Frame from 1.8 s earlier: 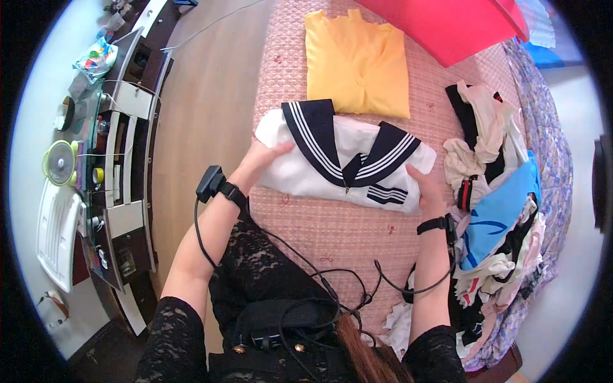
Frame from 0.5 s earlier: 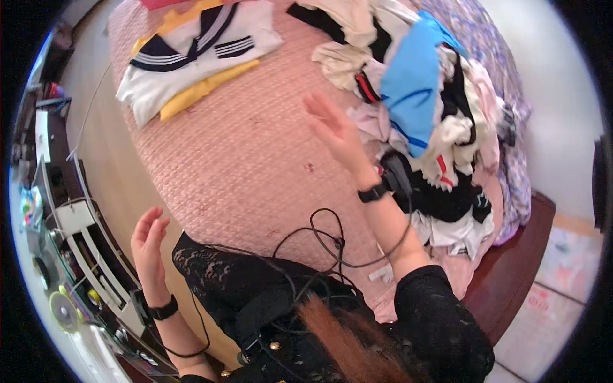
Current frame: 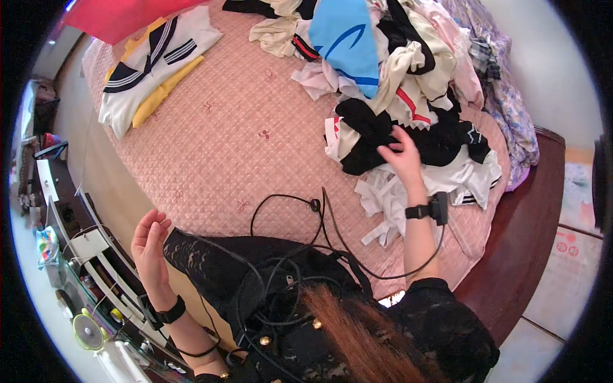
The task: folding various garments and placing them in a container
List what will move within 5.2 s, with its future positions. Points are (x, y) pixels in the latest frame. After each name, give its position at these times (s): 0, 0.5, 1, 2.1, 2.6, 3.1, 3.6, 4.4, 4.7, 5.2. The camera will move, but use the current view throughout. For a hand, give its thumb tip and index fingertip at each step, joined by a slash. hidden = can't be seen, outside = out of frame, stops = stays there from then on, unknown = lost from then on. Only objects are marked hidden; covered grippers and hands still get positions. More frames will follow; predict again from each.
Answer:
cream dress with red and black trim: (402, 86) (402, 86) (398, 88) (542, 99) hidden (251, 230) (222, 250) (142, 329) (169, 309) (181, 272)
black garment: (374, 123) (445, 115) (449, 148) (449, 148) (449, 148) (449, 148) hidden hidden hidden hidden
left hand: (153, 223)/(154, 211) (144, 263)/(143, 249) (145, 267)/(141, 251) (135, 276)/(131, 260) (150, 274)/(165, 253) (164, 274)/(180, 251) (136, 300)/(132, 286) (111, 338)/(100, 326) (109, 321)/(101, 310) (142, 317)/(137, 310)
right hand: (382, 147)/(397, 126) (477, 118)/(483, 103) (401, 80)/(404, 80) unknown

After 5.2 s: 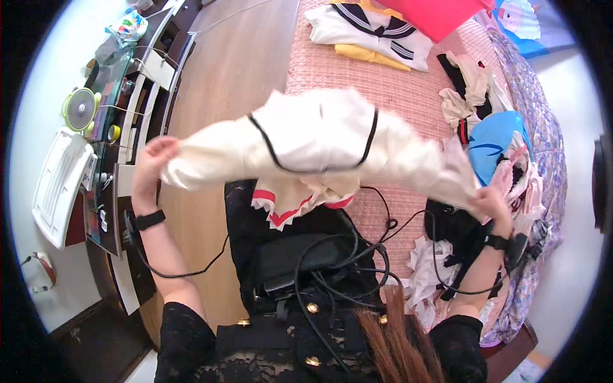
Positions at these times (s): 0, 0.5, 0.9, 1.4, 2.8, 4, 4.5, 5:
cream dress with red and black trim: (316, 158) (304, 177) (304, 167) (345, 50) (370, 129) (361, 118) stops
left hand: (175, 149)/(176, 141) (248, 165)/(247, 155) (236, 146)/(237, 136) outside (264, 119)/(254, 127) (249, 96)/(258, 96) (246, 88)/(257, 89) (238, 75)/(243, 70)
right hand: (472, 204)/(477, 205) (360, 155)/(359, 140) (372, 134)/(369, 132) (490, 28)/(485, 24) (446, 152)/(453, 150) (351, 190)/(350, 182) (357, 129)/(365, 118) (311, 164)/(305, 155)

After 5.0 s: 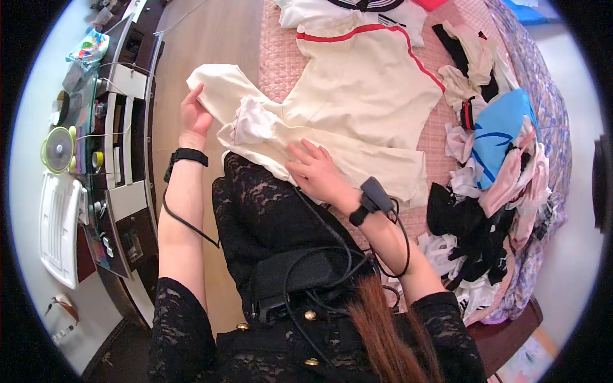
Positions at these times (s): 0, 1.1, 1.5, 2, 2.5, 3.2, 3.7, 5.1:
cream dress with red and black trim: (345, 115) (355, 119) (360, 125) (358, 124) (355, 124) (358, 116) (376, 107) (531, 66)
left hand: (200, 84)/(206, 75) (291, 173)/(312, 167) (273, 153)/(294, 135) (274, 153)/(288, 135) (262, 157)/(292, 142) (267, 166)/(291, 151) (282, 131)/(287, 125) unknown
right hand: (298, 175)/(289, 165) (337, 139)/(343, 127) (423, 192)/(427, 187) (418, 169)/(411, 159) (412, 187)/(426, 173) (386, 188)/(381, 173) (447, 148)/(439, 136) unknown

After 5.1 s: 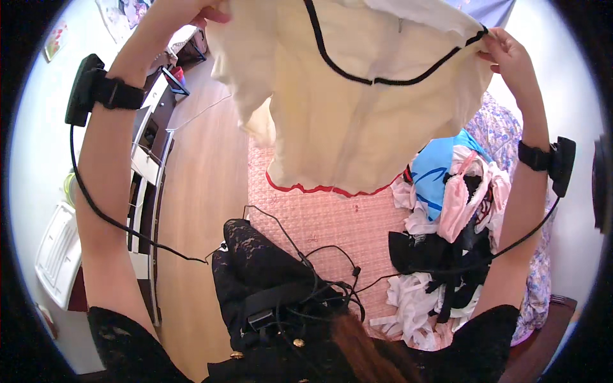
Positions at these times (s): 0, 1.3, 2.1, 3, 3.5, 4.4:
cream dress with red and black trim: (345, 105) (375, 99) (337, 216) (342, 208) (341, 188) (344, 196)
left hand: outside/(225, 2) (282, 30)/(304, 28) (304, 247)/(312, 255) (306, 188)/(313, 195) (308, 189)/(307, 196) (312, 181)/(314, 186)
right hand: (485, 33)/(481, 33) (463, 55)/(450, 44) (367, 245)/(360, 254) (387, 197)/(376, 198) (376, 201)/(382, 200) (377, 201)/(385, 197)

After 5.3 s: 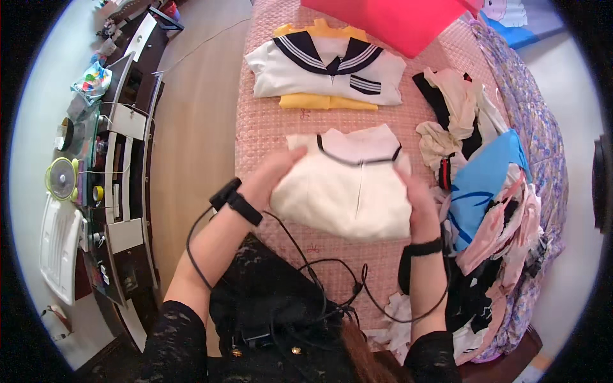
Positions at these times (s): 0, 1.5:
cream dress with red and black trim: (345, 187) (339, 87)
left hand: (305, 148)/(309, 158) (232, 170)/(237, 152)
right hand: (394, 167)/(387, 170) (499, 332)/(503, 307)

